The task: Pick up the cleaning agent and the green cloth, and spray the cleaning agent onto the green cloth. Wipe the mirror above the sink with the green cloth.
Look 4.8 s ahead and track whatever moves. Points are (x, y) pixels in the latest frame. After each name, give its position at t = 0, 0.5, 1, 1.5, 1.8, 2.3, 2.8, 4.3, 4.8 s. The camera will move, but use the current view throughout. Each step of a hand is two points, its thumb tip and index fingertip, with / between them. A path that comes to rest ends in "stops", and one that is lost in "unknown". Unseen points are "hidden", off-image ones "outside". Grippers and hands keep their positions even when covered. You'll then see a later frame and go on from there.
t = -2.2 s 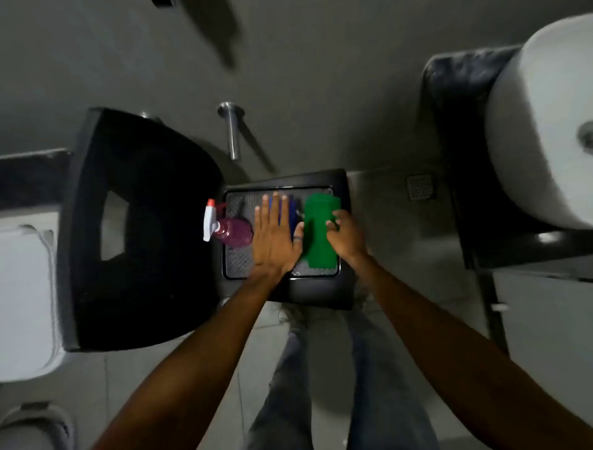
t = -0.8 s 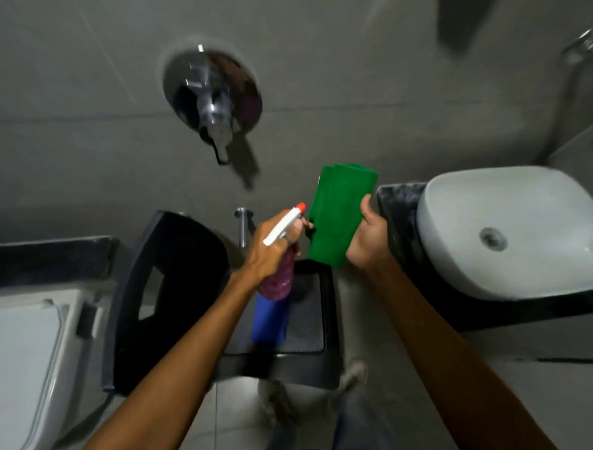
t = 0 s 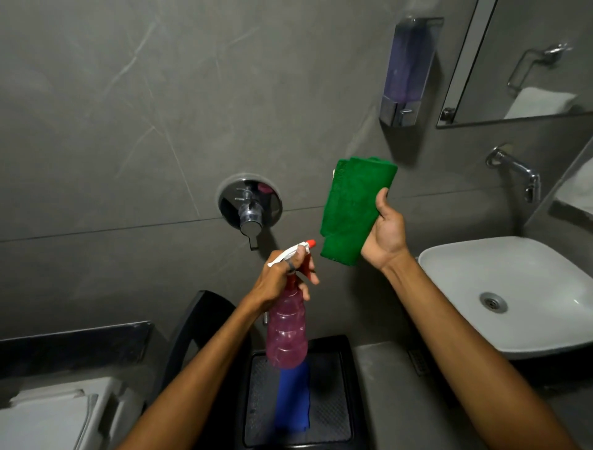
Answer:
pink spray bottle: (287, 315) (304, 290) (257, 370) (259, 373) (256, 365) stops
green cloth: (356, 210) (362, 207) (359, 270) (338, 321) (348, 312) (423, 205) (516, 76) outside outside
left hand: (306, 244)/(321, 254) (312, 205)/(326, 205) (264, 330)/(257, 328) (265, 362)/(250, 361) (285, 368)/(274, 372) (404, 216)/(407, 221) outside outside outside
right hand: (379, 190)/(347, 190) (388, 188)/(351, 191) (378, 253)/(350, 254) (356, 304)/(333, 304) (368, 295)/(342, 295) (465, 199)/(425, 192) (538, 57)/(531, 44) outside outside

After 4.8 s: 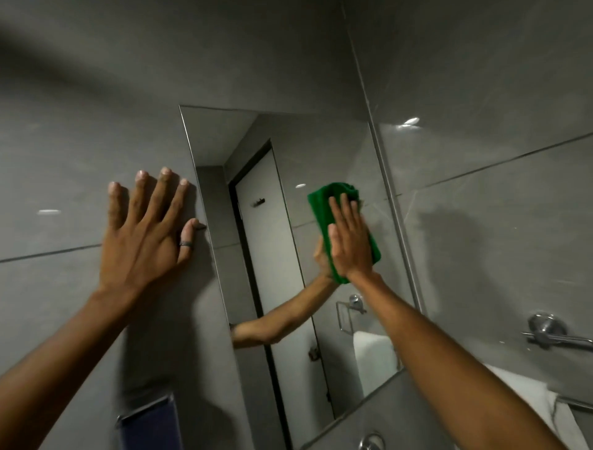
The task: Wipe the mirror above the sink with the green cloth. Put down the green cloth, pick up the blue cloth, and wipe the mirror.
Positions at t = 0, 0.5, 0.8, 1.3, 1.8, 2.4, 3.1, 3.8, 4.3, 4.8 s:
green cloth: (344, 231) (346, 239) (230, 190) (324, 143) (365, 172) (229, 289) hidden hidden hidden hidden
left hand: (195, 225)/(178, 180) (197, 222)/(178, 176) (187, 220)/(157, 175) (191, 224)/(158, 178) (192, 223)/(158, 178) (164, 239)/(163, 224) unknown
right hand: (335, 223)/(336, 199) (332, 230)/(340, 205) (202, 187)/(206, 152) (302, 130)/(312, 109) (357, 160)/(365, 143) (252, 261)/(228, 252) outside unknown

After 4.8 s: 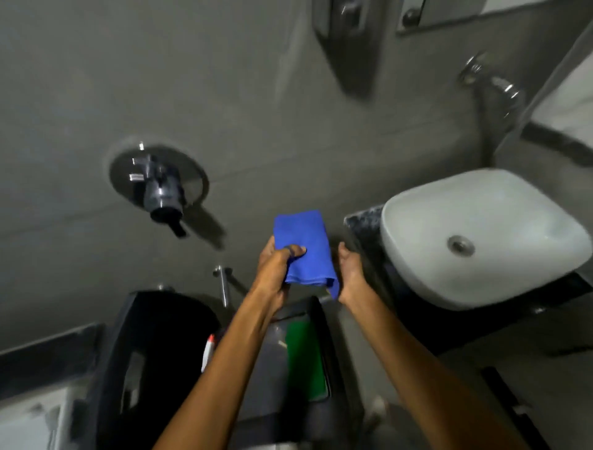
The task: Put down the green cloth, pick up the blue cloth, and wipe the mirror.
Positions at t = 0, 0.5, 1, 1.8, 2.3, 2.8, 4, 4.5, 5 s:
blue cloth: (307, 251) (379, 135) outside outside outside outside hidden outside outside
left hand: (304, 254)/(300, 231) (395, 133)/(393, 111) outside outside outside unknown
right hand: (337, 242)/(312, 245) (432, 125)/(392, 110) outside outside outside outside unknown

